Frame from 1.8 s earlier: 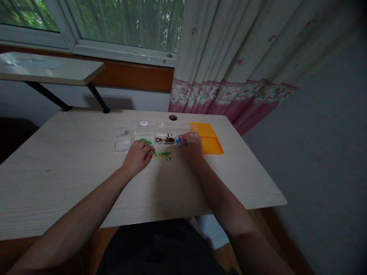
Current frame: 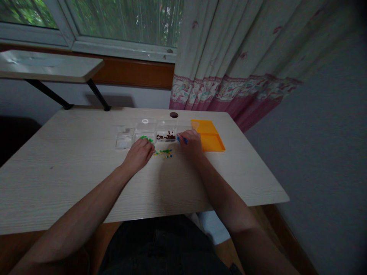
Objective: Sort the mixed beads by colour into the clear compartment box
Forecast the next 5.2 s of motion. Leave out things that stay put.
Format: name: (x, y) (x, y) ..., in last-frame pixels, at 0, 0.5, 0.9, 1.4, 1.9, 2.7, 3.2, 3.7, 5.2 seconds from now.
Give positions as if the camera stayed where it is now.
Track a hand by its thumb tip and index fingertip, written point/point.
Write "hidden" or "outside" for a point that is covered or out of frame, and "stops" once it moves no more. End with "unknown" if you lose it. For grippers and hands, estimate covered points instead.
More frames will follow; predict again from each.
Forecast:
small blue bead: (154, 150) (155, 146) (157, 148) (158, 147) (185, 134) hidden hidden hidden hidden
left hand: (154, 151)/(153, 151) (154, 146)/(154, 147) (155, 145)/(155, 148) (156, 146)/(156, 149) (154, 145)/(156, 146) (156, 154)/(160, 149) stops
right hand: (179, 136)/(178, 137) (177, 137)/(175, 138) (159, 151)/(156, 146) (163, 147)/(159, 147) (187, 133)/(185, 135) (173, 150)/(171, 149) (173, 149)/(171, 149) (163, 150)/(161, 150) (164, 150)/(159, 148)

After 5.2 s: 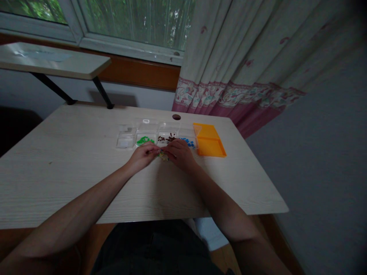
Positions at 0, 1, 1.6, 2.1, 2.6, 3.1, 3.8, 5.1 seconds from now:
small blue bead: (161, 150) (178, 137) (186, 137) hidden hidden hidden hidden hidden
left hand: (161, 151)/(162, 152) (160, 150)/(162, 151) (160, 151)/(163, 151) (164, 162)/(170, 156) (163, 163)/(167, 158) (165, 165)/(168, 160) (163, 161)/(163, 157) (164, 155)/(164, 155)
right hand: (164, 152)/(160, 149) (178, 139)/(177, 139) (187, 135)/(186, 139) (184, 136)/(184, 139) (182, 137)/(182, 140) (180, 138)/(181, 141) (180, 139)/(180, 142) (170, 145)/(169, 145)

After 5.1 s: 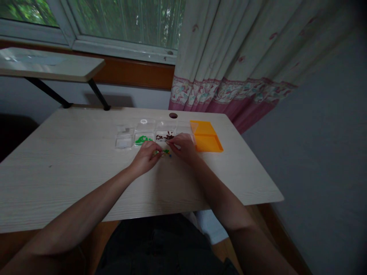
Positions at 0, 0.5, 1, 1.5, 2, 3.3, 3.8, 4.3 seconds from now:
small blue bead: (170, 156) (170, 156) (170, 156) (170, 156) (170, 156) (165, 155) (157, 148) (158, 148)
small blue bead: (161, 153) (159, 147) (159, 146) (178, 135) (183, 135) hidden hidden hidden
left hand: (162, 153)/(162, 153) (158, 146)/(159, 150) (159, 146)/(159, 150) (159, 145)/(161, 149) (159, 147)/(161, 150) (165, 157)/(165, 157) (156, 144)/(155, 151) (159, 146)/(157, 153)
right hand: (168, 143)/(167, 144) (162, 151)/(159, 147) (163, 149)/(159, 147) (179, 135)/(178, 136) (184, 134)/(183, 136) (178, 136)/(177, 138) (161, 151)/(159, 147) (160, 151)/(159, 150)

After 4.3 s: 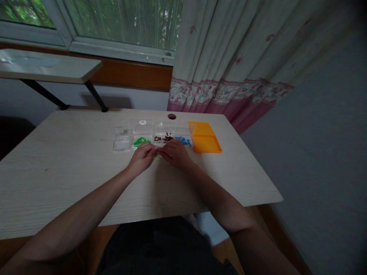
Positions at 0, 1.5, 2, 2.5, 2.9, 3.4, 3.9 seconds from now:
small blue bead: (157, 150) (182, 134) hidden hidden hidden hidden hidden
left hand: (157, 148)/(156, 155) (152, 144)/(153, 150) (153, 149)/(155, 148) (156, 156)/(155, 153) (156, 154)/(155, 154) (155, 151)/(155, 152) (154, 146)/(154, 150)
right hand: (159, 153)/(157, 151) (184, 134)/(183, 135) (182, 134)/(181, 135) (182, 135)/(180, 136) (180, 136)/(179, 137) (172, 141)/(171, 142) (158, 152)/(156, 148)

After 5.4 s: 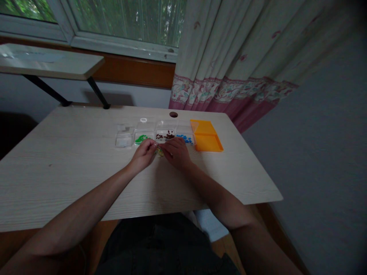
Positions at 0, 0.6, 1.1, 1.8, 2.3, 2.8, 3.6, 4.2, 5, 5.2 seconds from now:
small green bead: (158, 145) (143, 136) hidden hidden hidden hidden hidden hidden hidden hidden
small green bead: hidden hidden hidden hidden hidden (160, 145) (160, 145) (157, 146) (142, 136) (143, 137)
left hand: (156, 144)/(156, 148) (144, 136)/(142, 139) (141, 135)/(140, 137) (145, 138)/(146, 138) (156, 147)/(158, 145) (158, 150)/(161, 145) (158, 149)/(161, 143) (156, 147)/(157, 145) (144, 136)/(142, 137) (144, 137)/(142, 138)
right hand: (162, 148)/(158, 147) (164, 150)/(162, 149) (162, 152)/(160, 150) (162, 151)/(161, 151) (165, 147)/(163, 147) (163, 145)/(160, 145) (162, 145)/(160, 144) (159, 146)/(157, 146) (169, 138)/(164, 138) (169, 137)/(165, 137)

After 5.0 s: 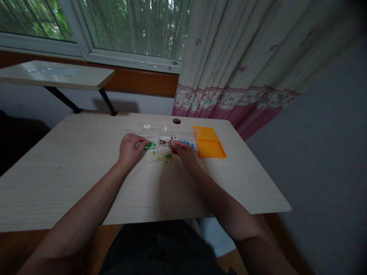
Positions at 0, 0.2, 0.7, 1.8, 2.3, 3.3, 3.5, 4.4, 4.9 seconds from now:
small green bead: hidden hidden hidden hidden (170, 155) (166, 150) (164, 150) (152, 145) (145, 140)
left hand: (148, 142)/(147, 143) (148, 143)/(146, 144) (145, 141)/(145, 142) (159, 153)/(161, 153) (159, 152)/(160, 153) (160, 154)/(163, 150) (161, 155)/(164, 151) (153, 145)/(152, 146) (146, 140)/(144, 141)
right hand: (172, 143)/(168, 143) (173, 143)/(169, 143) (173, 143)/(169, 143) (172, 152)/(170, 151) (171, 157)/(170, 156) (166, 151)/(165, 153) (166, 152)/(165, 154) (169, 151)/(167, 152) (169, 157)/(166, 156)

